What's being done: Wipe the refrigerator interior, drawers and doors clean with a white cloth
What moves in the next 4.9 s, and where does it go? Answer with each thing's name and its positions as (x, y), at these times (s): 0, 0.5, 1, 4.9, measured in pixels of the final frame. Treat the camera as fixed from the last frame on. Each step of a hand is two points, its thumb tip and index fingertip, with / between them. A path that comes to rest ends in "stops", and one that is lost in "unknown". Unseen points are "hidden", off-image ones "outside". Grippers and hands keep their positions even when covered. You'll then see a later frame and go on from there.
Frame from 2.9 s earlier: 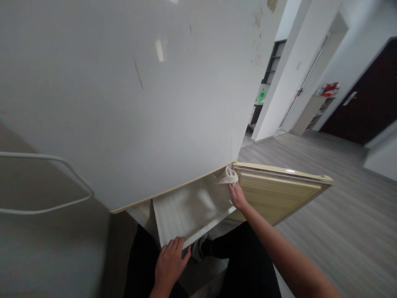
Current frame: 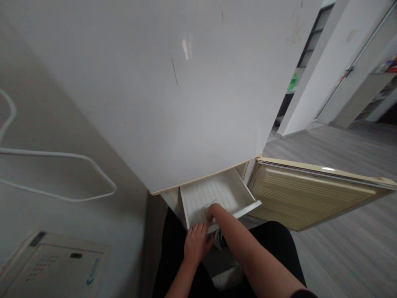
white plastic freezer drawer: (215, 197) (215, 198) (215, 201) (206, 186)
left hand: (209, 234)/(207, 229) (209, 234)/(207, 231) (218, 254)/(219, 232) (189, 252)/(190, 245)

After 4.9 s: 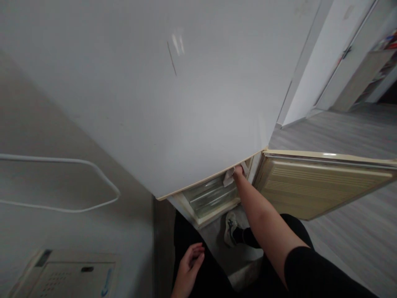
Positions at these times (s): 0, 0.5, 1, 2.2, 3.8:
white cloth: hidden (177, 207) (279, 232) (276, 233) (225, 194)
white plastic freezer drawer: (212, 201) (212, 201) (212, 201) (226, 209) (224, 209)
left hand: (203, 253)/(202, 246) (219, 233)/(213, 229) (213, 193)/(214, 194) (236, 228)/(239, 230) (247, 255)/(229, 228)

